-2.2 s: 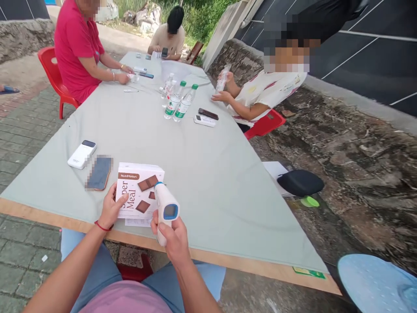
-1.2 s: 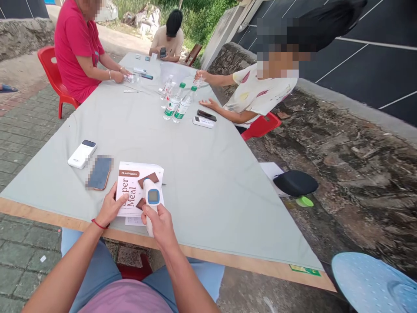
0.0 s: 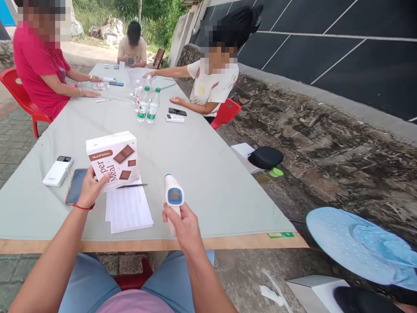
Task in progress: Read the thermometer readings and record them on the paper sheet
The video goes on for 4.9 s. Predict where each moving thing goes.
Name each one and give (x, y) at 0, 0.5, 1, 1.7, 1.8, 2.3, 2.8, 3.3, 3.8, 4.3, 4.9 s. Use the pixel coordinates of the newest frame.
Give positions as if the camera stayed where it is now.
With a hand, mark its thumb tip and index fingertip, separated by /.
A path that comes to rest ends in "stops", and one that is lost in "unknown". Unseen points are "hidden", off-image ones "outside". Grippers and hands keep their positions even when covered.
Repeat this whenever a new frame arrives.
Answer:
white Super Meal box with chocolate pictures: (113, 160) (128, 159) (131, 161) stops
white and blue infrared thermometer: (173, 197) (173, 201) (179, 208) stops
black pen: (132, 185) (132, 185) (128, 190) (145, 210) (144, 210) (141, 209) (140, 209) (139, 209) (140, 208) (139, 209) (146, 214)
left hand: (110, 174)/(103, 165) (119, 170)/(109, 159) (142, 231)/(141, 216) (145, 231)/(144, 215) stops
right hand: (166, 207)/(163, 204) (173, 209)/(177, 198) (144, 190)/(142, 191) (148, 209)/(148, 209) (147, 210)/(147, 210) (146, 210)/(146, 211) (146, 210)/(146, 212) (147, 210)/(146, 212) (147, 210)/(147, 212) (147, 210)/(147, 212) (155, 206)/(154, 205)

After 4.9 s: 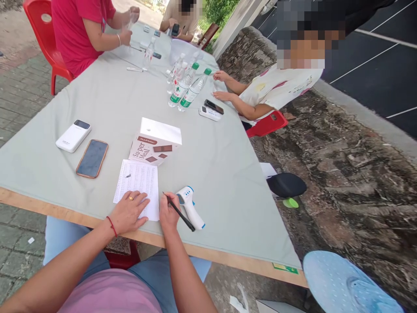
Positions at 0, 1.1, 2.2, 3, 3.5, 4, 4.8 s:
white Super Meal box with chocolate pictures: (155, 142) (154, 141) (155, 141) (137, 158) (135, 164) stops
white and blue infrared thermometer: (190, 206) (186, 198) (189, 205) (175, 187) (147, 172) (147, 173) (158, 181)
black pen: (179, 212) (162, 171) stops
left hand: (147, 217)/(150, 202) (139, 156)/(129, 135) (145, 154)/(141, 135) (124, 163)/(122, 155) (121, 172)/(117, 158) (120, 172)/(116, 157) (123, 174)/(120, 161)
right hand: (164, 197)/(162, 195) (187, 204)/(193, 199) (144, 268)/(134, 260) (169, 193)/(165, 196) (139, 175)/(139, 184) (139, 176)/(138, 183) (148, 186)/(145, 193)

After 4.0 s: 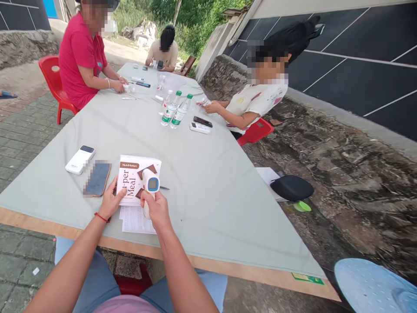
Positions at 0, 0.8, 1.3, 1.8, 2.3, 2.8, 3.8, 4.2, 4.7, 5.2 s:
white Super Meal box with chocolate pictures: (138, 180) (139, 180) (150, 148) stops
white and blue infrared thermometer: (150, 188) (160, 194) (191, 213) (184, 206) (195, 210) stops
black pen: (163, 188) (163, 188) (163, 188) (163, 188) (158, 185) (179, 209) (171, 211) stops
left hand: (126, 189)/(121, 176) (128, 191)/(125, 179) (139, 160)/(133, 150) (135, 159)/(126, 150) (154, 236)/(153, 218) (154, 232)/(156, 216) stops
right hand: (143, 192)/(143, 198) (152, 199)/(151, 207) (175, 224)/(169, 226) (183, 215)/(185, 203) (164, 191)/(160, 188) (167, 204)/(166, 203) (159, 212)/(158, 213) stops

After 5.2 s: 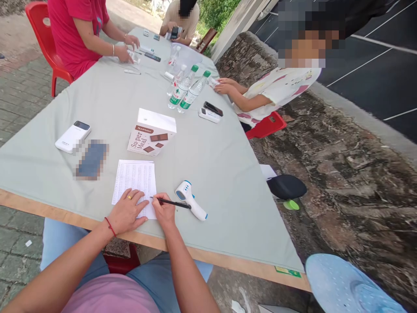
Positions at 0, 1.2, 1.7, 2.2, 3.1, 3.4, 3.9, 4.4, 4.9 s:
white Super Meal box with chocolate pictures: (152, 132) (152, 132) (152, 132) (148, 140) (142, 152) stops
white and blue infrared thermometer: (190, 200) (190, 200) (190, 200) (184, 192) (162, 167) (159, 162) (158, 161) (157, 166) (166, 190)
black pen: (172, 202) (172, 202) (151, 189) (142, 178) stops
left hand: (147, 218)/(149, 203) (146, 218)/(150, 203) (135, 195)/(137, 185) unknown
right hand: (155, 199)/(154, 200) (155, 199)/(154, 200) (159, 187)/(154, 184) (182, 198)/(189, 188) (153, 171)/(149, 176) (150, 166)/(149, 175) (149, 164)/(147, 168) (147, 169)/(146, 174) (149, 198)/(146, 196)

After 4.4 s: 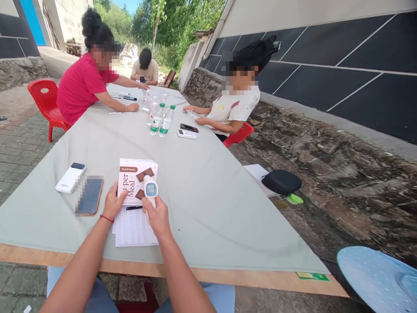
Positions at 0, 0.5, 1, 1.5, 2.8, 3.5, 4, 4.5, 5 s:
white Super Meal box with chocolate pictures: (137, 182) (136, 181) (138, 178) hidden (139, 168) stops
white and blue infrared thermometer: (150, 193) (158, 215) (183, 210) (188, 212) (195, 224) stops
black pen: (137, 207) (137, 207) (137, 207) (137, 207) (171, 229) stops
right hand: (143, 197)/(144, 201) (146, 225)/(144, 224) (181, 219)/(181, 210) (182, 217)/(184, 207) (157, 228)/(157, 229) stops

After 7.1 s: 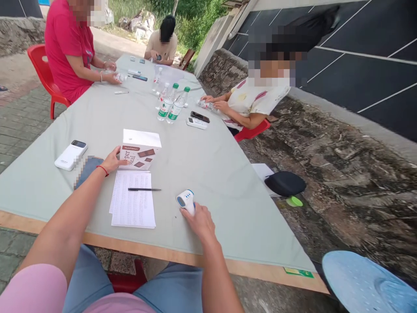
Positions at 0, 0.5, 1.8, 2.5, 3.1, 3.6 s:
white Super Meal box with chocolate pictures: (139, 150) (133, 164) (131, 163) (131, 163) (135, 151) (135, 148)
white and blue infrared thermometer: (187, 203) (168, 188) (142, 168) (172, 193) (185, 198) (192, 205)
left hand: (131, 162)/(127, 147) (120, 167)/(118, 162) (119, 165)/(119, 165) (119, 165)/(118, 163) (126, 163)/(120, 153) (126, 160)/(115, 147)
right hand: (184, 209)/(191, 207) (163, 190)/(158, 194) (135, 173)/(135, 179) (153, 209)/(149, 211) (185, 207)/(187, 197) (162, 196)/(160, 190)

